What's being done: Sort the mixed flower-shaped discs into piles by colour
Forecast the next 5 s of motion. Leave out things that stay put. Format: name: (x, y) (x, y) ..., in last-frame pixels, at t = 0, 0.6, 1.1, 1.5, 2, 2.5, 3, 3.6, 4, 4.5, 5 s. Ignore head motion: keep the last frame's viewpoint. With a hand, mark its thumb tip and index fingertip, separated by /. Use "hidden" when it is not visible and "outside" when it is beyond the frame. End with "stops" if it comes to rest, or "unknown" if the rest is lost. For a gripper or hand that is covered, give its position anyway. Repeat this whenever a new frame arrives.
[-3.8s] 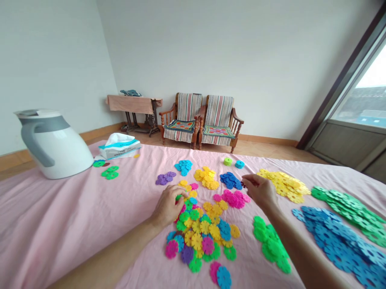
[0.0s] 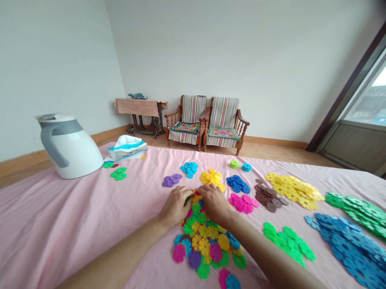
small yellow flower disc: hidden (204, 200) (206, 199) (217, 187) hidden hidden hidden hidden hidden hidden hidden
small yellow flower disc: hidden hidden hidden hidden hidden (197, 198) (206, 178) hidden hidden hidden hidden
left hand: (191, 199)/(198, 196) (189, 197)/(198, 197) (189, 198)/(197, 198) (189, 198)/(197, 199) (202, 211)/(201, 206) (196, 199)/(195, 199) (205, 182)/(205, 179) (205, 194)/(204, 191) (212, 191)/(211, 190) (222, 219)/(221, 209) (217, 205)/(215, 203)
right hand: (204, 200)/(197, 195) (208, 203)/(202, 199) (207, 202)/(207, 198) (221, 184)/(218, 182) (225, 207)/(221, 207) (231, 208)/(226, 208) (232, 209)/(226, 209) (232, 208)/(227, 209) stops

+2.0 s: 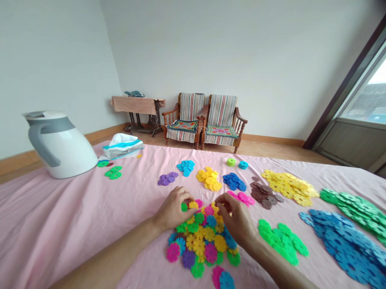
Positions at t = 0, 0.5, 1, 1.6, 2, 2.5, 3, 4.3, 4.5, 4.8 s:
small yellow flower disc: hidden (191, 196) (202, 176) hidden hidden hidden hidden hidden hidden hidden
left hand: (196, 209)/(196, 205) (190, 197)/(190, 198) (200, 180)/(201, 177) (200, 192)/(199, 189) (207, 189)/(206, 188) (217, 217)/(216, 207) (212, 204)/(210, 201) (205, 214)/(205, 209) (204, 206)/(205, 207) (202, 202)/(204, 205)
right hand: (220, 205)/(216, 206) (226, 206)/(221, 207) (227, 207)/(221, 207) (227, 206)/(221, 207) (227, 207)/(222, 208) (228, 206)/(223, 206) (229, 206)/(224, 206) (231, 207)/(226, 207) (231, 207)/(226, 207) (226, 211)/(223, 209)

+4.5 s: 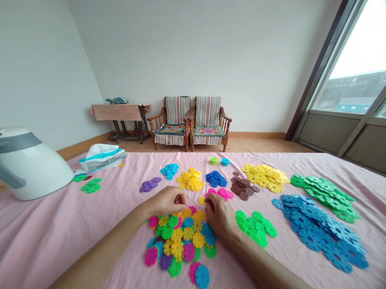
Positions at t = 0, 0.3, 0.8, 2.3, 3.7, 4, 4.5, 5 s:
small yellow flower disc: hidden hidden hidden (201, 216) (201, 216) (201, 216) (199, 216) (179, 182)
left hand: (184, 208)/(185, 208) (183, 204)/(184, 207) (186, 219)/(189, 214) (185, 190)/(186, 189) (184, 189)/(185, 189) (196, 212)/(204, 210) (194, 219)/(200, 214) (180, 186)/(181, 181)
right hand: (210, 205)/(205, 206) (205, 209)/(202, 208) (199, 227)/(200, 216) (211, 203)/(207, 203) (213, 208)/(210, 211) (213, 208)/(213, 212) stops

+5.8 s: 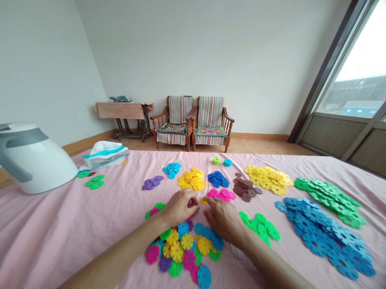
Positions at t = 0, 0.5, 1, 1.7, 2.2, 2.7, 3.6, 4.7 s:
small yellow flower disc: (204, 201) (204, 201) (201, 206) (194, 190) hidden hidden hidden hidden
small yellow flower disc: hidden hidden hidden (215, 231) (215, 231) (215, 230) (216, 229) (208, 217)
left hand: (197, 206)/(198, 208) (197, 209)/(202, 203) (204, 210)/(202, 204) (192, 191)/(194, 193) (196, 197)/(200, 199) (198, 200)/(202, 204) (198, 202)/(203, 206) (204, 222)/(207, 221)
right hand: (208, 210)/(203, 201) (209, 210)/(205, 200) (209, 213)/(202, 205) (210, 211)/(204, 207) (215, 227)/(213, 223) (220, 235)/(216, 230) (225, 238)/(219, 225) (213, 222)/(212, 216)

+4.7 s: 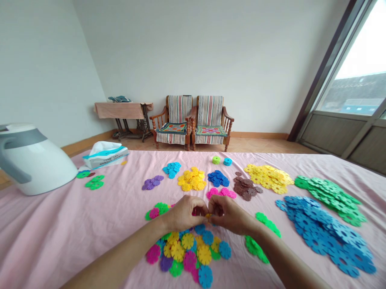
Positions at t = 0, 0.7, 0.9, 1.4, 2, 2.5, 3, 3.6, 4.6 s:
small yellow flower disc: (209, 217) (192, 192) (192, 192) (192, 192) (192, 192) hidden hidden hidden hidden
left hand: (205, 221)/(208, 221) (188, 188)/(184, 192) (185, 185)/(182, 188) (186, 184)/(188, 185) (192, 187)/(192, 190) (197, 195)/(196, 197) (192, 194)/(194, 198) (170, 198)/(173, 199) (167, 200)/(171, 201)
right hand: (213, 221)/(213, 215) (217, 220)/(212, 218) (218, 222)/(213, 221) (217, 229)/(214, 226) (216, 232)/(216, 228) (212, 208)/(210, 205) (205, 220)/(202, 222) (182, 260)/(177, 243) (196, 189)/(192, 189)

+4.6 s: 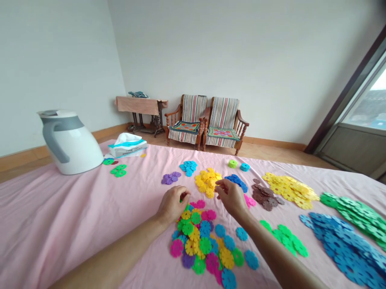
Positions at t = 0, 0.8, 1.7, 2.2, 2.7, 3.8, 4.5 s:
small yellow flower disc: hidden hidden hidden (191, 218) (216, 188) hidden hidden
small yellow flower disc: hidden hidden hidden hidden hidden (205, 209) (213, 206)
left hand: (187, 196)/(191, 198) (190, 199)/(194, 200) (188, 193)/(192, 193) (180, 184)/(182, 184) (180, 186)/(183, 186) (181, 186)/(184, 187) (186, 191)/(189, 192)
right hand: (217, 189)/(212, 189) (206, 219)/(199, 213) (208, 202)/(201, 201) (196, 216)/(189, 222) (218, 189)/(213, 183) (210, 208)/(209, 209) (210, 212)/(208, 207)

